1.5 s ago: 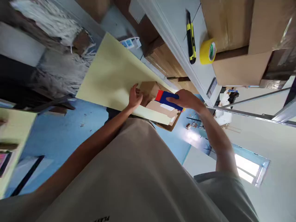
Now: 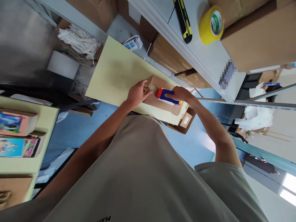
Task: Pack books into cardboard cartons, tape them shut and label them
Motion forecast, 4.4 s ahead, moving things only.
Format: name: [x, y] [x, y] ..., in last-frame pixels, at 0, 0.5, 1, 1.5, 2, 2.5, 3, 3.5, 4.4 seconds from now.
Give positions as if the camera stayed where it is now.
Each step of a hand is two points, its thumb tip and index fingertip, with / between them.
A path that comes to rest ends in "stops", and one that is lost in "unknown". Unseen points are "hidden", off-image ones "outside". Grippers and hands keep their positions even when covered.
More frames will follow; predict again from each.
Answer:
blue and orange tape dispenser: [168, 96] [170, 99] [197, 110] [183, 107] [179, 105] [194, 91] [209, 48] [210, 51] hidden
long taped carton with white label: [162, 96] [162, 97] [159, 96] [157, 96] [158, 95] [177, 101] [177, 103] [171, 98] [167, 125]
left hand: [152, 92]/[149, 83] [149, 87]/[146, 88] [147, 87]/[145, 87] [147, 87]/[146, 88] [148, 87]/[146, 88] [184, 88]/[185, 78] [189, 85]/[193, 75] [154, 93]/[146, 88] [155, 119]/[149, 114]
right hand: [165, 96]/[172, 97] [172, 101]/[176, 100] [201, 111]/[204, 115] [188, 109]/[190, 109] [183, 108]/[184, 109] [203, 100]/[202, 98] [216, 67]/[217, 57] [175, 102]/[176, 100] unknown

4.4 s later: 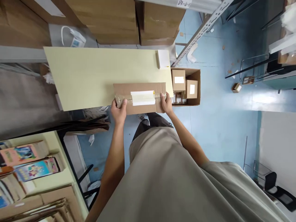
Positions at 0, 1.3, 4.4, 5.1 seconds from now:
long taped carton with white label: [141, 98] [197, 97] [182, 93] hidden
left hand: [126, 98]/[121, 98] [189, 96]/[187, 97] [177, 104]/[173, 103] [92, 155]/[90, 144]

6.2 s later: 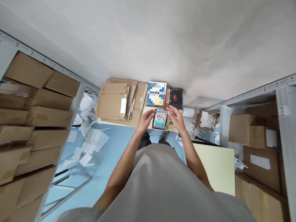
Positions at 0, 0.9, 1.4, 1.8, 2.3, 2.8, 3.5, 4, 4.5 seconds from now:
bundle of smaller flattened cartons: [114, 101] [117, 104] [118, 105] [122, 107] [123, 108] [121, 106] [118, 113] [175, 94] [177, 97]
large flattened cartons with white labels: [140, 102] [140, 102] [140, 102] [140, 102] [140, 102] [140, 102] [140, 102] [135, 104] [131, 107]
left hand: [155, 114]/[154, 110] [108, 104]/[100, 101] [107, 104]/[105, 102] [112, 104]/[104, 98] [124, 94]/[122, 90] [116, 94]/[116, 89] [85, 109]/[87, 96] unknown
right hand: [168, 112]/[167, 105] [129, 107]/[132, 108] [129, 105]/[133, 107] [131, 108]/[137, 108] [126, 112]/[139, 107] [126, 111]/[134, 107] [123, 121]/[132, 111] [162, 113]/[172, 113] [158, 115]/[171, 116]

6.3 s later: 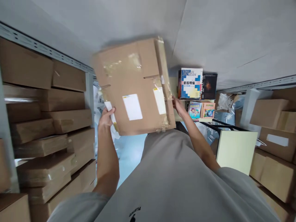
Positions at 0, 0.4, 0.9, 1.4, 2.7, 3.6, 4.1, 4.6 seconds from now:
large flattened cartons with white labels: [134, 88] [149, 95] stops
black and orange book: [209, 86] [209, 86] [209, 86] [206, 86] [189, 95] [178, 109] [230, 152] [270, 200]
left hand: [119, 103]/[116, 106] [136, 105]/[129, 102] [160, 100]/[158, 96] [186, 95]/[181, 89] [182, 104]/[179, 102] [170, 114]/[169, 115] [221, 153]/[215, 147] [258, 199]/[247, 189]
right hand: [170, 97]/[168, 98] [171, 109]/[172, 107] [192, 102]/[191, 100] [206, 89]/[214, 88] [200, 104]/[196, 101] unknown

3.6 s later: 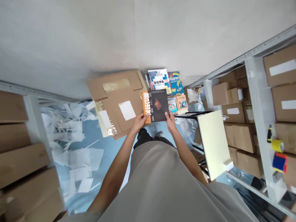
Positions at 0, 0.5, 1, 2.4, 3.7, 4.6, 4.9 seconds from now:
black and orange book: [156, 106] [210, 128] [247, 154] [255, 139] [257, 149] [262, 151] [253, 147]
left hand: [150, 113]/[150, 115] [203, 131]/[197, 129] [238, 156]/[230, 153] [246, 143]/[248, 141] unknown

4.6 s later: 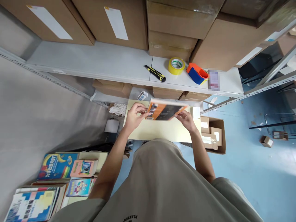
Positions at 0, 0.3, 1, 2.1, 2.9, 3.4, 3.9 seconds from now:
black and orange book: [166, 110] [161, 115] [161, 110] [169, 114] [146, 119] [140, 116] [140, 116]
left hand: [151, 113]/[147, 109] [148, 112]/[149, 109] [151, 110]/[149, 115] [171, 122]/[165, 111] [139, 123]/[138, 123] [129, 125]/[131, 122] [124, 132]/[124, 130]
right hand: [175, 115]/[172, 110] [175, 112]/[173, 109] [171, 112]/[173, 117] [175, 116]/[172, 115] [153, 118]/[154, 118] [144, 114]/[147, 114] [119, 116]/[122, 116]

